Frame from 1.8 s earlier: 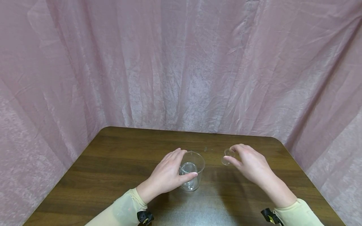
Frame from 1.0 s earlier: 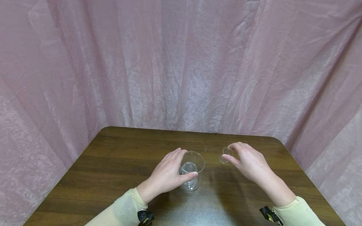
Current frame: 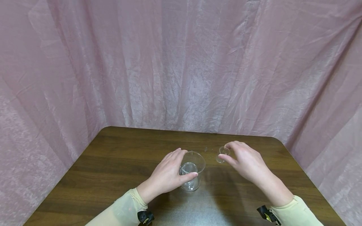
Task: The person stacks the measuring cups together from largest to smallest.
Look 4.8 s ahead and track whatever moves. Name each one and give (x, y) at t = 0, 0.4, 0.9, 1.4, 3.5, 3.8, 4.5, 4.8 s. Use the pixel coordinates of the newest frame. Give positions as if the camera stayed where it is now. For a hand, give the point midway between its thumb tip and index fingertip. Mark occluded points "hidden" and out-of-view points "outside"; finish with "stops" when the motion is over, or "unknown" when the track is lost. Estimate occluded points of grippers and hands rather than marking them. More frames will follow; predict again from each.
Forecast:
small clear measuring cup: (223, 154) (221, 154) (219, 153) (217, 153) (200, 154) (199, 155) (195, 159) (194, 160)
right hand: (220, 152) (218, 152) (216, 152) (213, 150) (198, 152) (196, 153) (192, 156) (191, 157)

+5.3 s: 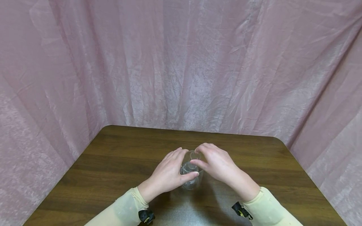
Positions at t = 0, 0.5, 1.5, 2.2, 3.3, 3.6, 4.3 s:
small clear measuring cup: (194, 160) (193, 161) (193, 164) (192, 167) (191, 169) stops
right hand: (191, 157) (191, 158) (190, 161) (190, 165) stops

